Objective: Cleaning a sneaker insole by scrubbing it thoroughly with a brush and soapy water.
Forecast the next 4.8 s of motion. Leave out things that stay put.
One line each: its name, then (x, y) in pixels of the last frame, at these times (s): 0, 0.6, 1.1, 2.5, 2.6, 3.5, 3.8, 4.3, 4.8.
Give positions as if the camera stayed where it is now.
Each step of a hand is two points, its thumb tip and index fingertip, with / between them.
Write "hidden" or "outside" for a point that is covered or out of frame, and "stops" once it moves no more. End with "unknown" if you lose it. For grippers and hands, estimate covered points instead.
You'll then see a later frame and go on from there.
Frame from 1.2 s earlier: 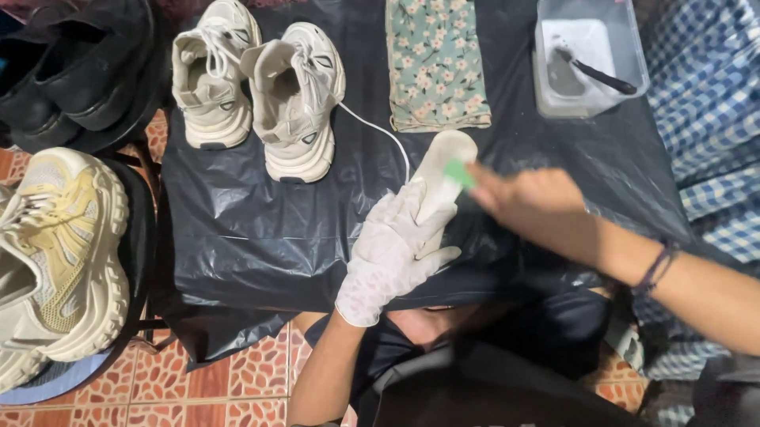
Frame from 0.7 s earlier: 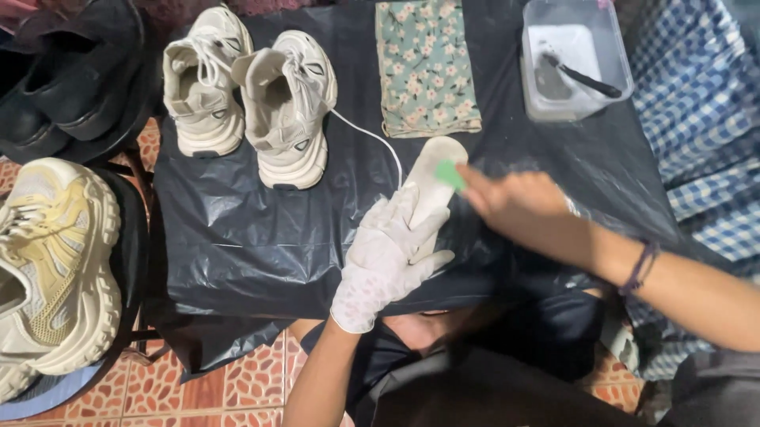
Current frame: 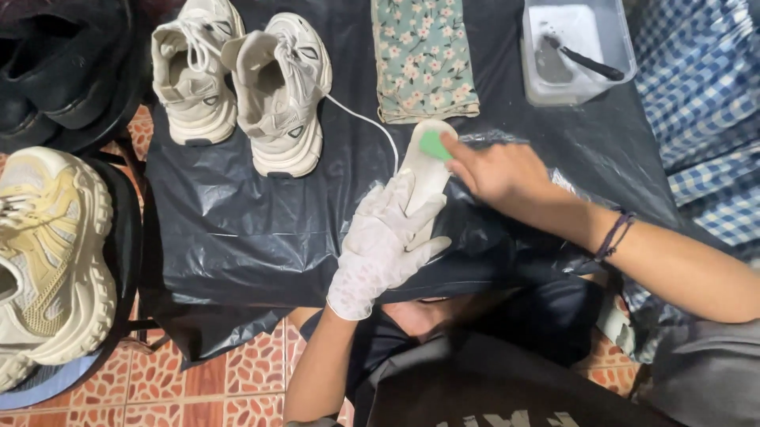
green scrub brush: (448, 152) (444, 135) (423, 174) (444, 184) (464, 146) (431, 171) (428, 167) (443, 132) (449, 170)
right hand: (452, 167)/(440, 138) (443, 150)/(437, 125) (430, 186)/(415, 160) (459, 196)/(440, 166) (466, 172)/(455, 142) (438, 182)/(426, 156) (431, 179)/(423, 154) (447, 142)/(443, 127) (456, 180)/(451, 153)

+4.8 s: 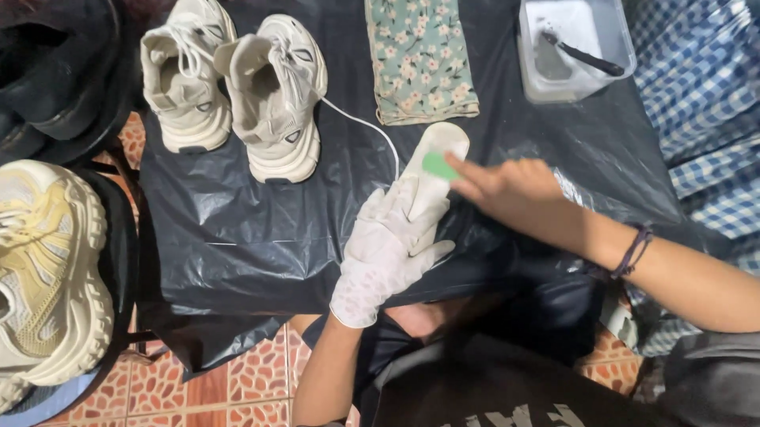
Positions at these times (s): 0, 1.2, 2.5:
green scrub brush: (450, 172) (460, 137) (505, 105)
left hand: (451, 256)/(440, 207) (452, 261)/(448, 208) (387, 193)/(376, 165)
right hand: (458, 182)/(451, 154) (463, 152)/(457, 123) (506, 116)/(523, 77)

